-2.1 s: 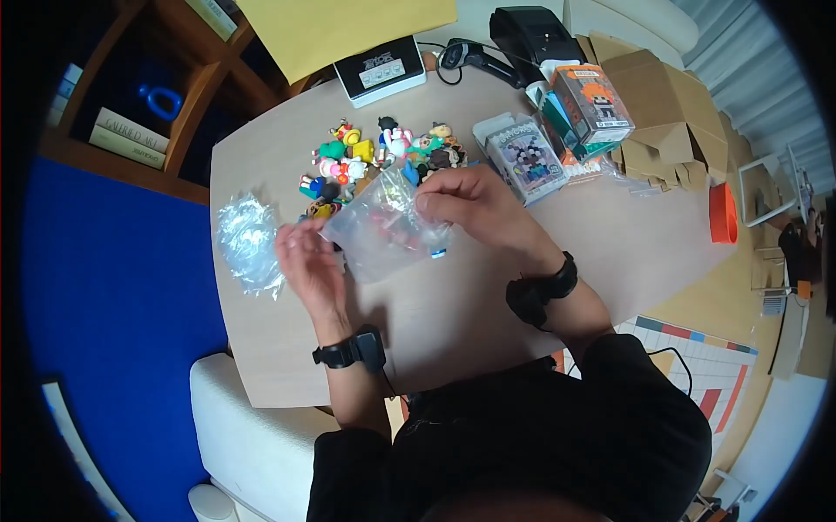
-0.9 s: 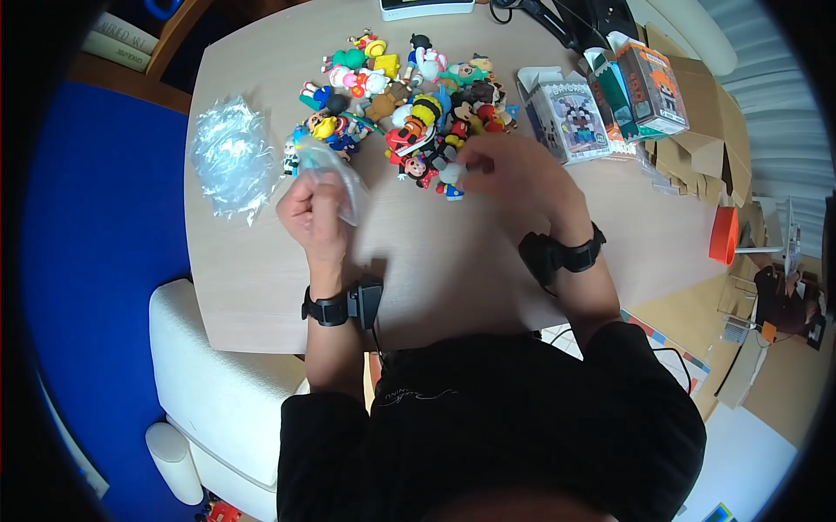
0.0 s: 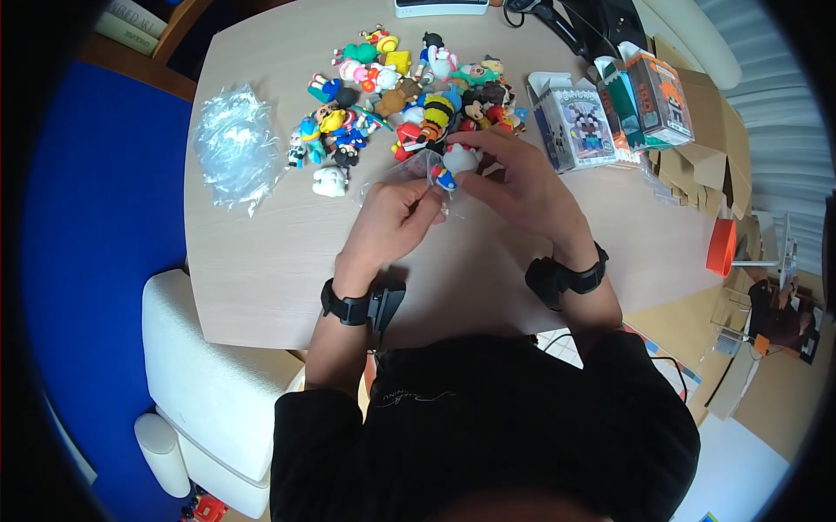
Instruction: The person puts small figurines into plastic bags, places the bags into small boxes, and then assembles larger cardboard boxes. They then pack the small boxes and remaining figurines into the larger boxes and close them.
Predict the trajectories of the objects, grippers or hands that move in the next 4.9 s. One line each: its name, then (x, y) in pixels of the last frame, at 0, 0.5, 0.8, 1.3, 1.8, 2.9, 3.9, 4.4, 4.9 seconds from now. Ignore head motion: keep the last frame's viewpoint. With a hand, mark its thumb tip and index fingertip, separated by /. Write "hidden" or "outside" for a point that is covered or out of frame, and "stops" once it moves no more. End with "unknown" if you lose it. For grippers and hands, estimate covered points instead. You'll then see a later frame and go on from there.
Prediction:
clear plastic zip bag: (411, 176) (411, 174) (405, 175) (424, 186) (412, 190) (419, 194) (425, 196) (402, 172) (416, 191)
white and blue cat figurine: (455, 164) (457, 187) (445, 189) (426, 196) (407, 203) (418, 216) hidden hidden hidden
red cup-shaped figurine: (410, 136) (410, 136) (410, 136) (410, 136) (417, 137) (436, 192) (429, 210) (403, 178) (404, 189)
Mickey Mouse figurine: (475, 116) (475, 116) (475, 116) (475, 116) (475, 116) (475, 116) (475, 116) (470, 127) (483, 135)
left hand: (437, 188)/(435, 213) (439, 196)/(430, 211) (436, 194)/(423, 209) (433, 206)/(417, 225) (392, 189)/(395, 222) (401, 192)/(404, 222) (400, 193)/(398, 225) (368, 168)/(380, 197) (387, 187)/(392, 220)
right hand: (459, 180)/(454, 142) (461, 212)/(452, 173) (452, 203)/(437, 175) (459, 202)/(449, 185) (443, 155)/(437, 130) (458, 210)/(437, 173) (485, 157)/(470, 129) (478, 153)/(470, 117) (484, 155)/(486, 122)

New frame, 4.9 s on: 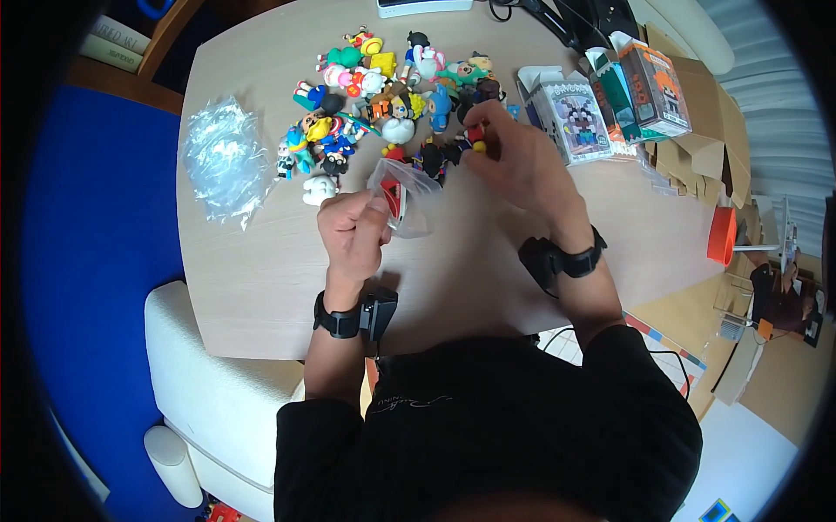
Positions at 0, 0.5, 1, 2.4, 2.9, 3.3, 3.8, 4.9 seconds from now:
clear plastic zip bag: (405, 198) (411, 203) (407, 195) (438, 173) (438, 206) (426, 203) (434, 200) (460, 250)
white and blue cat figurine: hidden hidden hidden (425, 223) (433, 258) (422, 250) (444, 233) (439, 306)
red cup-shaped figurine: (393, 197) (396, 192) hidden (429, 196) (437, 233) (428, 225) (430, 219) (450, 265)
Mickey Mouse figurine: (473, 136) (439, 181) (415, 188) (446, 172) (445, 199) (437, 194) (438, 198) (468, 257)
left hand: (376, 197)/(382, 229) (387, 196)/(390, 232) (395, 196)/(398, 236) (421, 181)/(416, 136) (433, 194)/(450, 178) (414, 175)/(434, 170) (399, 171)/(411, 163) (439, 198)/(447, 201)
right hand: (474, 156)/(475, 122) (465, 204)/(465, 174) (439, 211)/(438, 192) (469, 172)/(477, 160) (479, 169)/(470, 149) (460, 171)/(457, 166) (466, 173)/(470, 170) (472, 233)/(480, 233)

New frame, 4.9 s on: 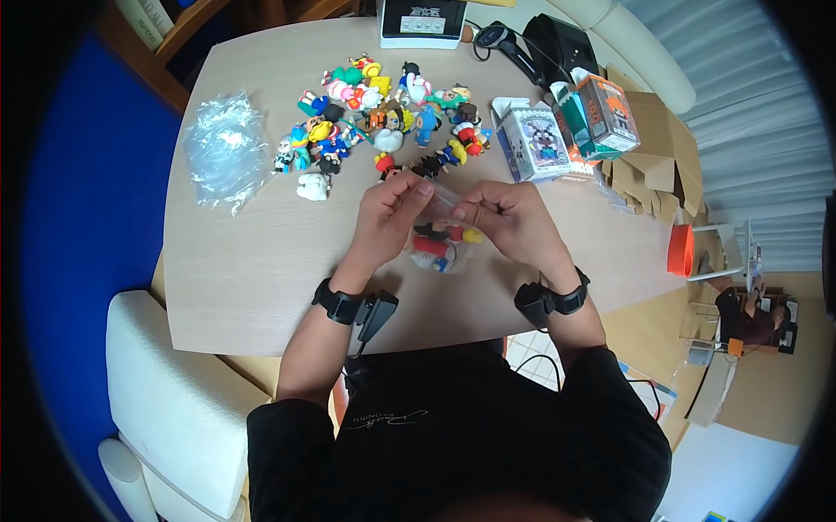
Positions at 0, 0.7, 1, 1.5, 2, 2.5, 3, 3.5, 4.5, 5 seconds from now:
clear plastic zip bag: (441, 232) (512, 210) (508, 220) (545, 201) stops
white and blue cat figurine: (428, 261) (504, 236) (506, 235) hidden hidden hidden hidden (529, 214) stops
red cup-shaped figurine: (432, 245) (506, 219) (505, 221) (517, 222) (527, 224) stops
Mickey Mouse figurine: (451, 232) (513, 199) (522, 200) (537, 201) stops
clear plastic zip bag: hidden hidden hidden hidden (226, 148) (233, 147) (399, 155) (404, 165) (398, 196) (387, 192)
left hand: (425, 187)/(432, 193) (589, 521)/(637, 517) outside/(611, 518) (316, 197)/(314, 170) (240, 177)/(230, 164) (192, 150)/(204, 139) (337, 152)/(357, 145) (304, 140)/(316, 133) (393, 228)/(386, 231) (387, 215)/(391, 223)
right hand: (454, 211)/(460, 215) (545, 193)/(544, 175) (507, 236)/(502, 208) (493, 241)/(487, 211) (422, 201)/(429, 185) (422, 180)/(426, 161) (442, 165)/(426, 161) (459, 172)/(453, 176) (406, 217)/(419, 224) (404, 229)/(414, 227)

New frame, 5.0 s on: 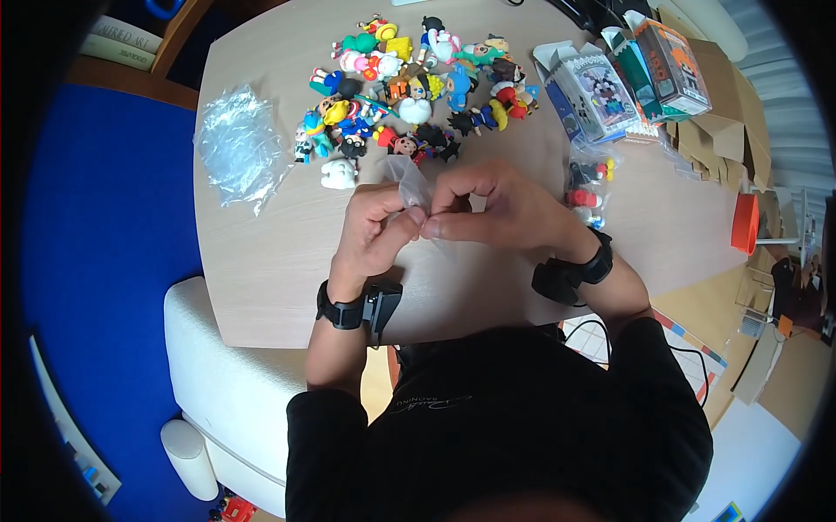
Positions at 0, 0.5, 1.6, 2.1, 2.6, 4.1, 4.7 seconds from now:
clear plastic zip bag: (411, 189) (421, 196) (358, 206) (431, 199) (437, 205) (442, 208) (430, 194)
blue bunny-suit figurine: (458, 86) (458, 86) (457, 96) (473, 142) (458, 198) (443, 196) (436, 202)
left hand: (417, 212)/(423, 219) (412, 210)/(423, 222) (318, 185)/(323, 221) (435, 193)/(428, 217) (429, 183)/(428, 212) (427, 188)/(422, 219) (404, 190)/(407, 217)
right hand: (435, 234)/(448, 227) (434, 222)/(440, 210) (453, 112)/(447, 71) (472, 167)/(465, 105) (464, 209)/(461, 176) (472, 188)/(472, 172) (474, 173)/(461, 142)

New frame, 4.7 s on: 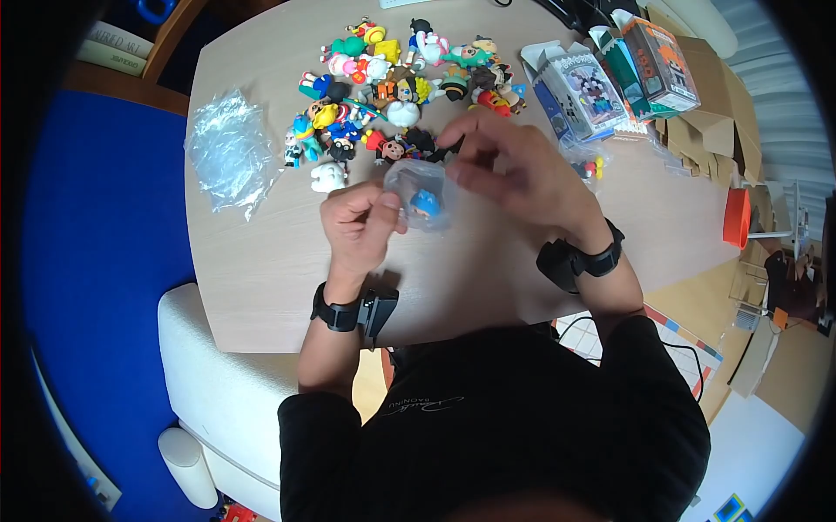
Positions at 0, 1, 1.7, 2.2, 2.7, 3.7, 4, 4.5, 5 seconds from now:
clear plastic zip bag: (418, 196) (375, 198) (380, 196) (410, 195) (411, 196) (413, 198) (418, 202) (414, 200) (418, 219)
blue bunny-suit figurine: (425, 204) (388, 202) (388, 202) (404, 195) hidden hidden hidden hidden hidden
spiky-haired figurine on yellow cloud: hidden hidden (479, 145) (445, 166) (419, 176) (421, 202) (426, 202) (417, 209) (420, 229)
black and purple figurine: (421, 144) (444, 155) (431, 153) stops
left hand: (393, 192)/(396, 219) (331, 190)/(344, 217) (345, 185)/(358, 216) (388, 187)/(393, 219) (397, 189)/(395, 217) (402, 186)/(392, 211) (401, 187)/(398, 208) (401, 188)/(400, 208) (417, 195)/(409, 212)
right hand: (461, 174)/(449, 144) (464, 176)/(434, 137) (479, 160)/(473, 139) (455, 167)/(477, 139) (429, 188)/(455, 172) (436, 205)/(416, 184) (436, 184)/(428, 170) (429, 201)/(434, 194) (430, 212)/(438, 205)

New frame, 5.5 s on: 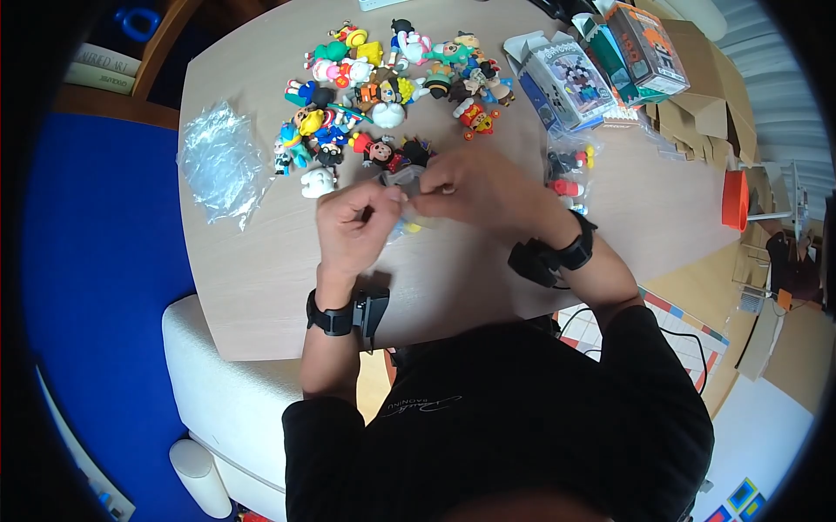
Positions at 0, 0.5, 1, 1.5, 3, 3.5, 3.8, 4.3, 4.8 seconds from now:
clear plastic zip bag: (408, 205) (351, 194) (362, 195) (357, 190) (390, 194) (387, 188) (380, 182) (381, 173) (400, 186)
spiky-haired figurine on yellow cloud: (411, 219) (355, 196) (365, 194) (358, 192) (398, 217) (399, 207) (389, 202) (385, 190) (413, 184)
black and purple figurine: (415, 151) (418, 160) hidden hidden (443, 147) (443, 147) (443, 147) hidden hidden
red-dressed girl figurine: (378, 151) (378, 151) (370, 148) (382, 152) (416, 194) (412, 186) (402, 182) (386, 170) (395, 161)
left hand: (394, 189)/(390, 208) (303, 186)/(320, 216) (322, 183)/(337, 214) (312, 182)/(329, 210) (384, 181)/(391, 203) (384, 175)/(393, 200) (373, 170)/(384, 189) (354, 160)/(364, 162) (385, 158)/(391, 139)
right hand: (425, 201)/(438, 199) (417, 179)/(400, 136) (403, 189)/(389, 166) (398, 186)/(388, 167) (427, 209)/(409, 181) (427, 197)/(432, 176) (417, 201)/(418, 175) (418, 174)/(409, 162) (433, 159)/(429, 150)

